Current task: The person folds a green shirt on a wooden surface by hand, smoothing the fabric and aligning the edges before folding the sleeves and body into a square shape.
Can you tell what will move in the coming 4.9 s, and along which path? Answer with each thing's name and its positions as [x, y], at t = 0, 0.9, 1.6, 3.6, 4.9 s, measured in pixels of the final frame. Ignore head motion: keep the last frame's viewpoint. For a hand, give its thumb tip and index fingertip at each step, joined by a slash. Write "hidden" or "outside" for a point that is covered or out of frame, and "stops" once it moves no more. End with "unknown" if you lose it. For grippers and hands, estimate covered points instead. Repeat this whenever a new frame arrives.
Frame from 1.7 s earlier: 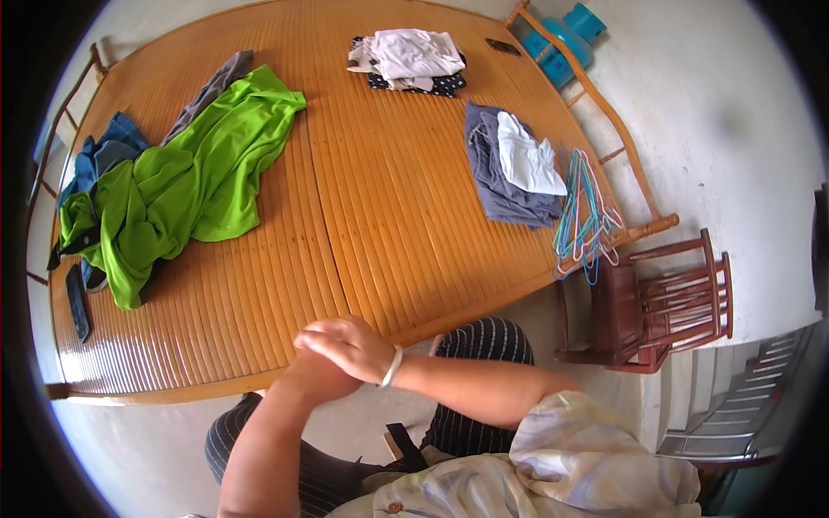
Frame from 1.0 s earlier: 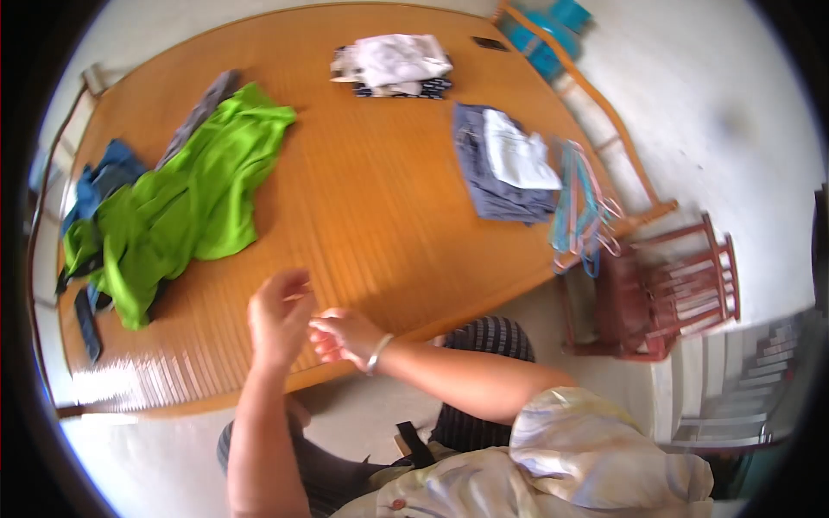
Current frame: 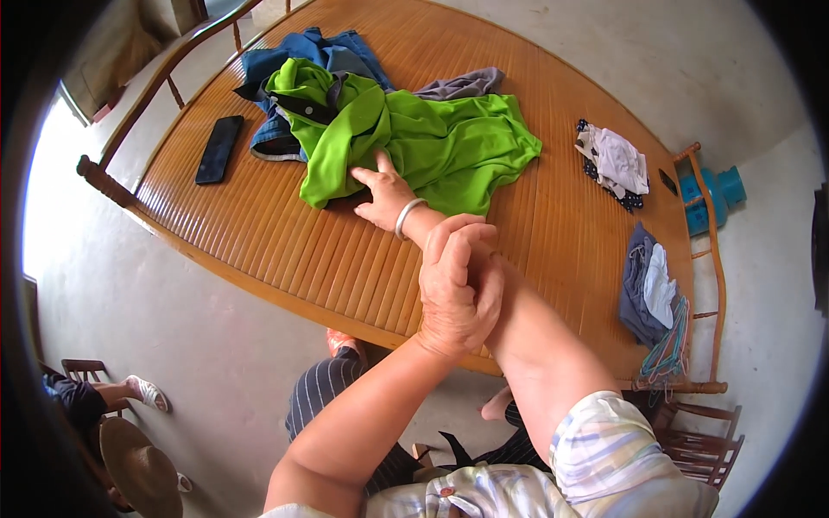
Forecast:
green shirt with black collar: [404, 139] [488, 227] stops
left hand: [483, 257]/[488, 230] [511, 363]/[507, 348] [499, 367]/[495, 358] [514, 368]/[509, 356] [498, 369]/[496, 358]
right hand: [358, 209]/[354, 172] [545, 300]/[546, 285] [492, 321]/[474, 329] [493, 324]/[475, 330] [484, 322]/[470, 331]

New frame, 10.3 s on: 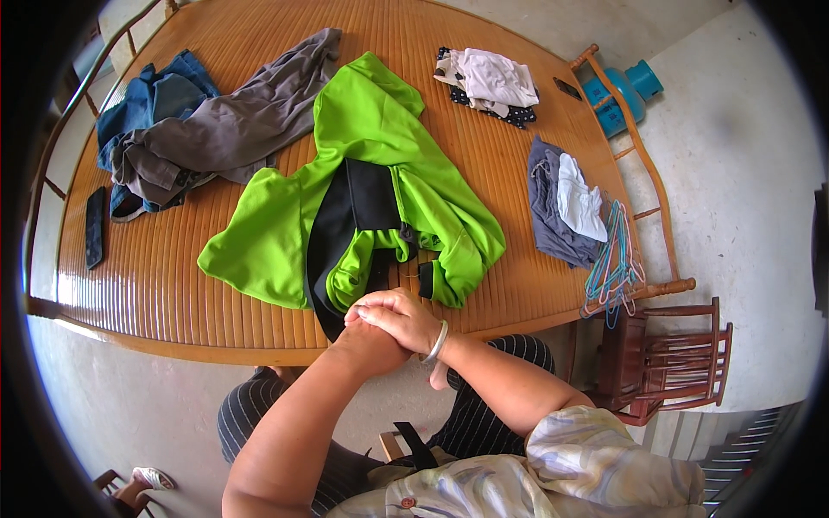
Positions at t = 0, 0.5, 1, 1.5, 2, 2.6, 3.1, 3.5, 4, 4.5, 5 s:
left hand: [402, 352]/[400, 340] [404, 352]/[399, 338] [409, 352]/[405, 336] [412, 348]/[405, 331] [353, 273]/[315, 227] [377, 295]/[360, 274] [356, 276]/[353, 247] [363, 278]/[352, 248] [392, 289]/[372, 261] [368, 283]/[362, 255] [373, 287]/[365, 257]
right hand: [360, 310]/[354, 321] [360, 311]/[354, 322] [360, 312]/[352, 321] [363, 309]/[354, 314] [427, 260]/[444, 225] [526, 220]/[529, 205] [520, 222]/[530, 196] [412, 277]/[422, 218] [437, 246]/[429, 218] [430, 254]/[421, 226] [433, 251]/[422, 224]

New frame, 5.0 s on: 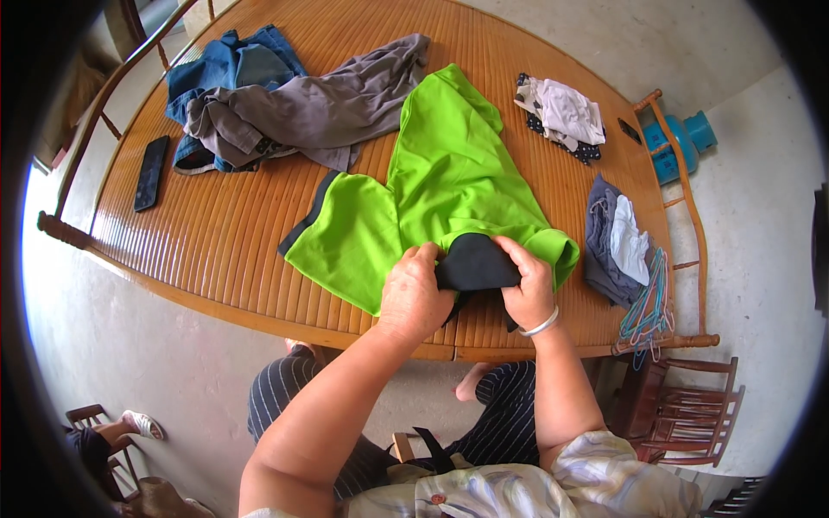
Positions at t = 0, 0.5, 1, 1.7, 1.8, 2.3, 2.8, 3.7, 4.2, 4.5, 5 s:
green shirt with black collar: [435, 201] [435, 201] [434, 202] [434, 204] [434, 205] [441, 203] [448, 226] [439, 216] [442, 225] [448, 216] [442, 222]
left hand: [439, 287]/[437, 258] [437, 290]/[439, 258] [434, 281]/[440, 244] [471, 301]/[481, 244] [470, 302]/[480, 259] [438, 276]/[441, 261] [479, 323]/[486, 308] [477, 287]/[483, 261] [462, 302]/[476, 263] [432, 267]/[441, 247] [476, 282]/[468, 279]
right hand: [500, 265]/[495, 237] [500, 265]/[496, 237] [508, 264]/[500, 236] [487, 299]/[475, 277] [481, 309]/[472, 287] [537, 278]/[551, 253] [611, 257]/[613, 251] [506, 306]/[507, 289] [555, 281]/[547, 262] [569, 265]/[564, 255] [541, 272]/[541, 261]

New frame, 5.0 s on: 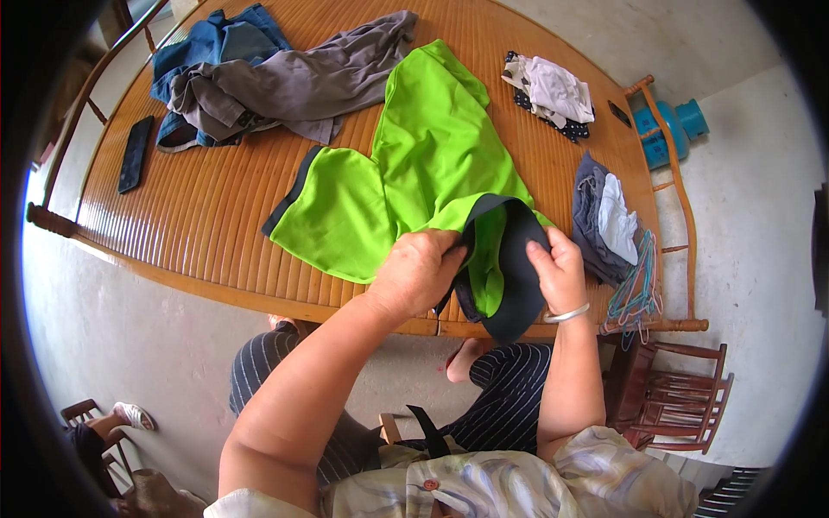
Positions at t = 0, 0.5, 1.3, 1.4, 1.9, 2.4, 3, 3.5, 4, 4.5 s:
green shirt with black collar: [425, 189] [425, 191] [628, 167] [605, 170] [524, 200] [537, 225] [555, 190] [489, 245] [467, 236] [466, 236]
left hand: [460, 252]/[452, 249] [482, 274]/[478, 273] [434, 239]/[420, 212] [442, 237]/[446, 223] [344, 157]/[349, 135] [459, 281]/[462, 247] [461, 355]/[481, 342] [470, 351]/[468, 343] [448, 278]/[440, 260] [457, 277]/[458, 249]
right hand: [527, 243]/[528, 233] [501, 271]/[492, 260] unknown

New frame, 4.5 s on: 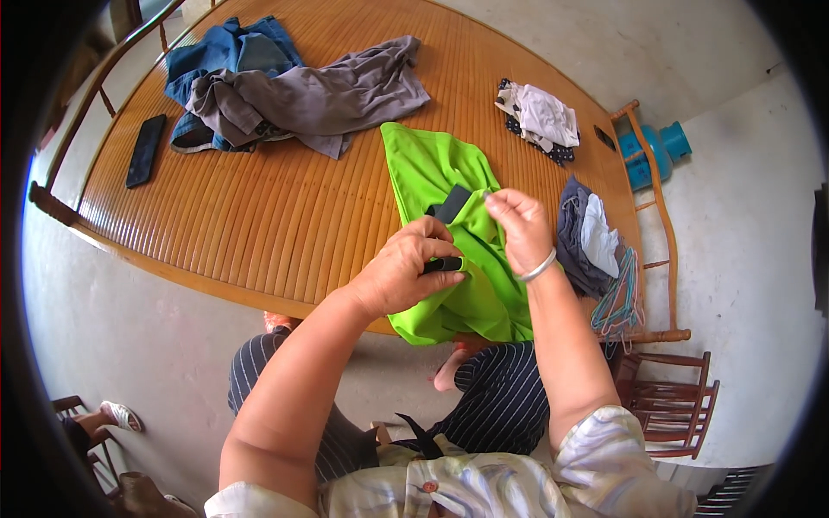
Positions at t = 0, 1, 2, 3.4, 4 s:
green shirt with black collar: [464, 246] [461, 241] [452, 238] [440, 236] [439, 235]
left hand: [456, 281]/[457, 257] [417, 214]/[412, 204] [411, 198]/[409, 193] [379, 177]/[376, 178] [384, 182]/[377, 177]
right hand: [486, 200]/[482, 204] [545, 288]/[543, 284] [501, 329]/[515, 313] [524, 308]/[528, 304] [497, 326]/[505, 311]

